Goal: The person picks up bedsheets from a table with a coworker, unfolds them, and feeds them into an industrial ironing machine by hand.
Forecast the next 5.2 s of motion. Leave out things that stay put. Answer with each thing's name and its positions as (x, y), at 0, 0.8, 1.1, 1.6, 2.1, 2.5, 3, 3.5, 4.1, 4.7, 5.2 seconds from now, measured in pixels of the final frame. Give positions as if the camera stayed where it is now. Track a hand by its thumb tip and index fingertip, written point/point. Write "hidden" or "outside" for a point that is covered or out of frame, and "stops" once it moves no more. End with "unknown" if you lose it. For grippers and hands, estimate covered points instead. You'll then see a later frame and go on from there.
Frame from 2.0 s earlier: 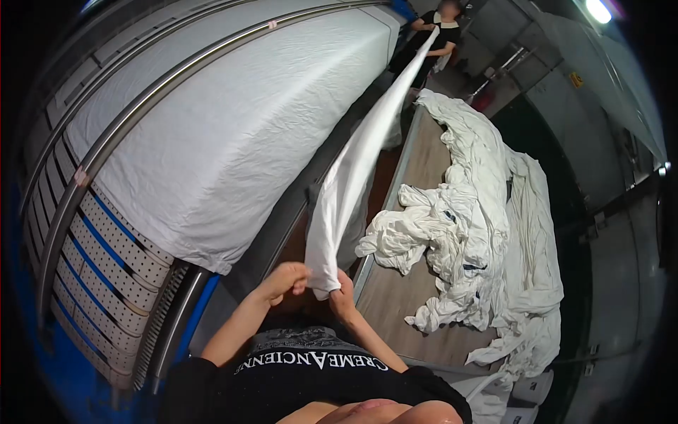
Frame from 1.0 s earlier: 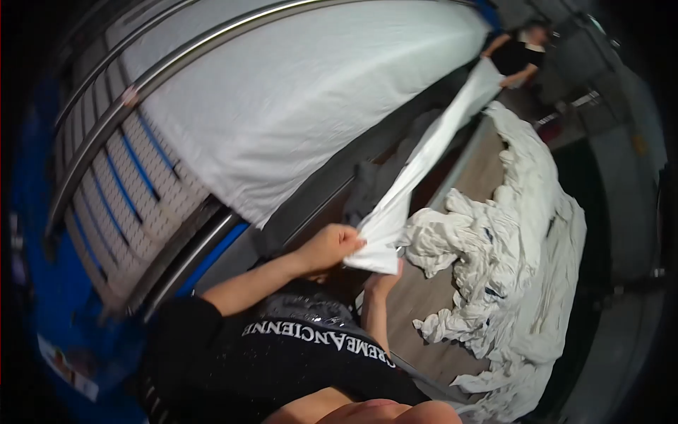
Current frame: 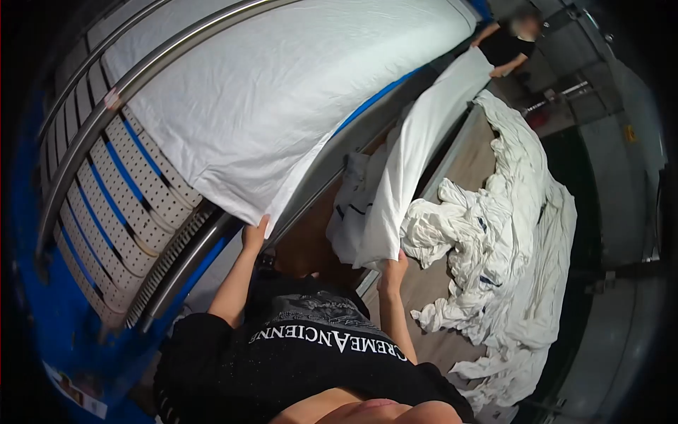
white bedsheet: (275, 95) (329, 49) (329, 49) (329, 49) (329, 49) (329, 49) hidden hidden hidden hidden hidden
white bedsheet: (413, 154) (418, 152) (438, 133) (394, 142) (357, 113) (341, 82) (415, 107) (553, 194) stops
white bedsheet with dark stripe: hidden hidden hidden hidden hidden hidden (532, 216) (548, 226) (554, 241) (552, 233) (535, 198)
left hand: (267, 215)/(260, 212) (360, 226)/(361, 232) (423, 229)/(414, 229) (324, 198)/(317, 199) (230, 105)/(219, 113) (184, 83)/(170, 72) (308, 81)/(305, 60) (354, 96)/(351, 70) (513, 233)/(503, 234) (478, 200)/(472, 185) (476, 204)/(473, 205)
right hand: (388, 248)/(385, 242) (427, 266)/(417, 252) (373, 258)/(379, 254) (322, 267)/(322, 257) (284, 230)/(287, 226) (255, 221)/(256, 219) (334, 213)/(334, 204) (520, 274)/(526, 289) (494, 241)/(489, 242) (530, 257)/(528, 254) (473, 239)/(467, 236)

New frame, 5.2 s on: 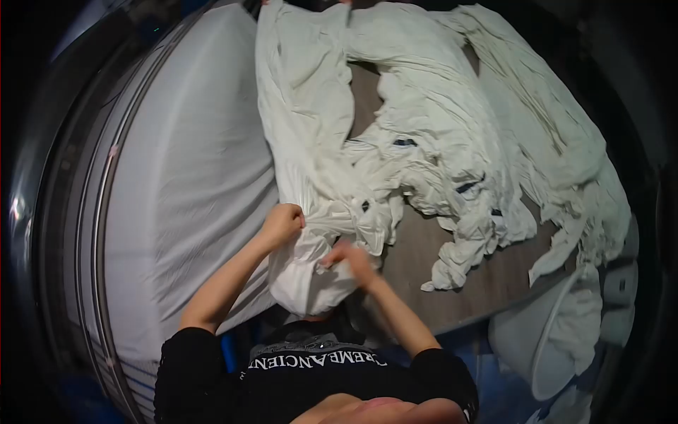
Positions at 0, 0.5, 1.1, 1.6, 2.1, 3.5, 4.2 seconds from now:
white bedsheet: (196, 180) (196, 180) (145, 306) (152, 336) (174, 307) (133, 362) (133, 362)
white bedsheet with dark stripe: (312, 154) (162, 244) (190, 304) (212, 290) (183, 345) (166, 358) (144, 337)
left hand: (300, 222)/(301, 225) (174, 312)/(176, 304) (179, 363)/(183, 362) (184, 386)/(181, 383) (229, 355)/(227, 351) (173, 375)/(178, 366) (80, 325)/(84, 318)
right hand: (339, 252)/(332, 255) (296, 252)/(295, 244) (279, 314)/(284, 308) (319, 297)/(333, 297) (286, 347)/(303, 351) (206, 384)/(204, 366) (366, 337)/(368, 327)

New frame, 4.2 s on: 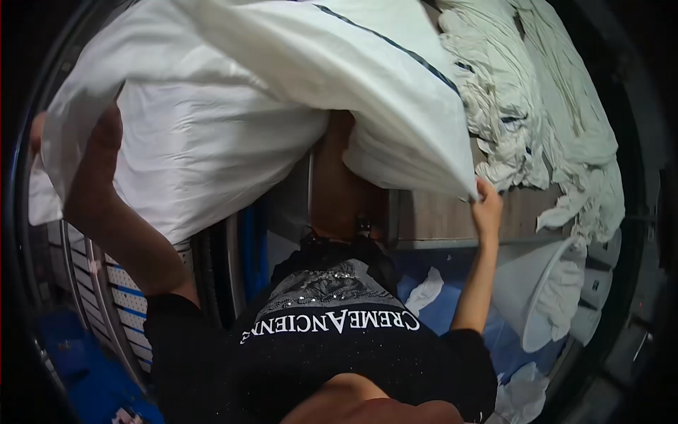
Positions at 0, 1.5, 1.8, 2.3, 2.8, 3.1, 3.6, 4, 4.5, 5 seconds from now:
white bedsheet: (212, 154) (185, 161) (172, 191) (184, 198) (185, 201) (186, 189) (168, 156) (168, 156) (168, 156) (154, 147)
white bedsheet with dark stripe: (307, 69) (330, 128) (326, 127) (318, 136) (316, 142) (313, 140) (300, 135) (295, 105) (314, 96) (321, 91)
left hand: (84, 95)/(102, 83) (214, 226)/(214, 229) (202, 258)/(219, 266) (223, 253)/(231, 264) (220, 270)/(221, 267) (217, 258)/(230, 261) (309, 233)/(307, 231) (310, 210)/(312, 219) (229, 249)/(221, 251) (192, 265)/(213, 268)
right hand: (479, 187)/(478, 179) (375, 218)/(377, 209) (362, 218)/(365, 206) (353, 216)/(357, 206) (362, 211)/(358, 200) (361, 217)/(359, 200) (332, 227)/(327, 223) (346, 225)/(348, 220) (362, 189)/(356, 188) (344, 208)/(348, 209)

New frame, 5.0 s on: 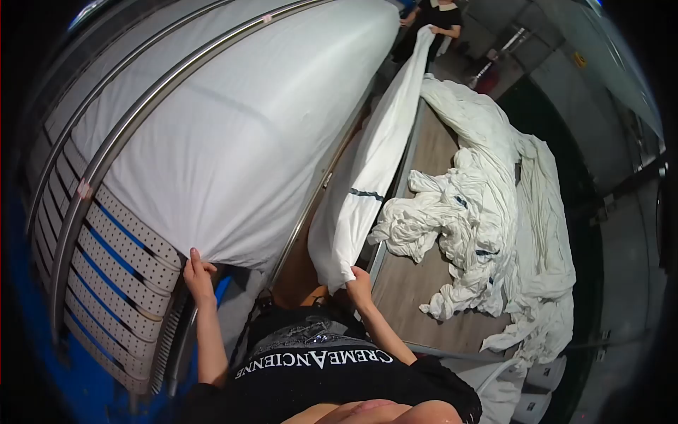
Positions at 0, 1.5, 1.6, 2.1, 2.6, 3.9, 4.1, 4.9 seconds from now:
white bedsheet: (238, 132) (286, 112) (280, 112) (254, 124) (222, 125) stops
white bedsheet with dark stripe: (366, 175) (392, 164) (390, 165) (379, 175) (360, 197) (362, 181) (355, 185) (360, 180)
left hand: (192, 250)/(207, 265) (262, 263)/(259, 270) (260, 262)/(257, 268) (274, 261)/(264, 257) (275, 278)/(263, 276) (297, 274)/(306, 285) (315, 250)/(324, 261) (264, 238)/(254, 244)
right hand: (343, 270)/(343, 273) (356, 264)/(353, 262) (353, 265)/(351, 266) (355, 266)/(354, 269) (350, 278)/(348, 279) (352, 277)/(346, 280) (356, 273)/(353, 270) (368, 300)/(373, 285)

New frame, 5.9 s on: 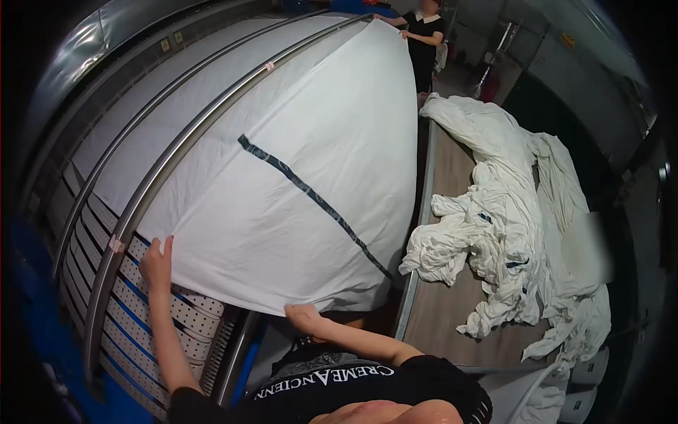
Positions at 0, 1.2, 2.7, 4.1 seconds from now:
white bedsheet with dark stripe: (307, 191) (252, 160) (252, 160) (289, 196)
white bedsheet with dark stripe: (498, 159) (535, 202) (476, 148) (407, 209)
left hand: (172, 240)/(163, 252) (335, 171)/(327, 155) (388, 221)/(388, 211) (339, 290)/(321, 275)
right hand: (293, 313)/(293, 311) (534, 260)/(543, 265) (424, 217)/(428, 211) (445, 278)/(432, 276)

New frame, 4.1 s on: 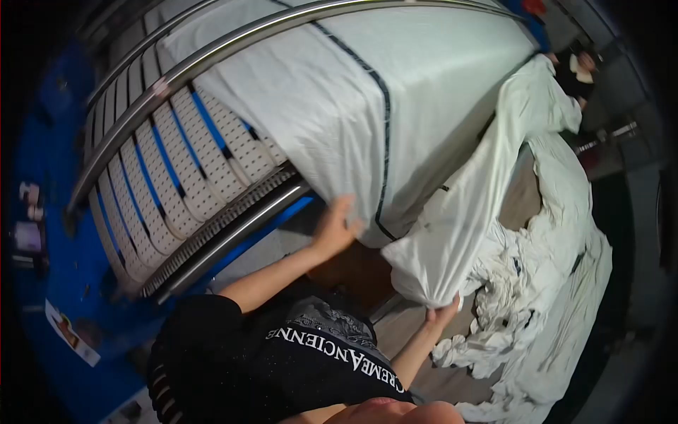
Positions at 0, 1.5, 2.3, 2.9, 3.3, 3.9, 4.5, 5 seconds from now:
white bedsheet with dark stripe: (371, 106) (334, 138) (371, 101) (408, 81) (405, 75) (367, 83) (398, 92) (371, 107)
white bedsheet with dark stripe: (471, 196) (441, 209) (465, 195) (488, 187) (477, 202) (453, 196) (461, 200) (446, 205)
left hand: (359, 226)/(352, 200) (384, 318)/(395, 307) (272, 177)/(278, 189) (301, 180)/(301, 192) (274, 201)/(281, 201) (293, 180)/(287, 208) (307, 194)/(299, 220) (312, 226)/(303, 204)
right hand: (456, 287)/(446, 276) (418, 288)/(409, 289) (408, 280)/(407, 286) (424, 290)/(422, 286) (410, 307)/(412, 305) (389, 309)/(393, 310) (426, 303)/(423, 302) (408, 282)/(408, 285)

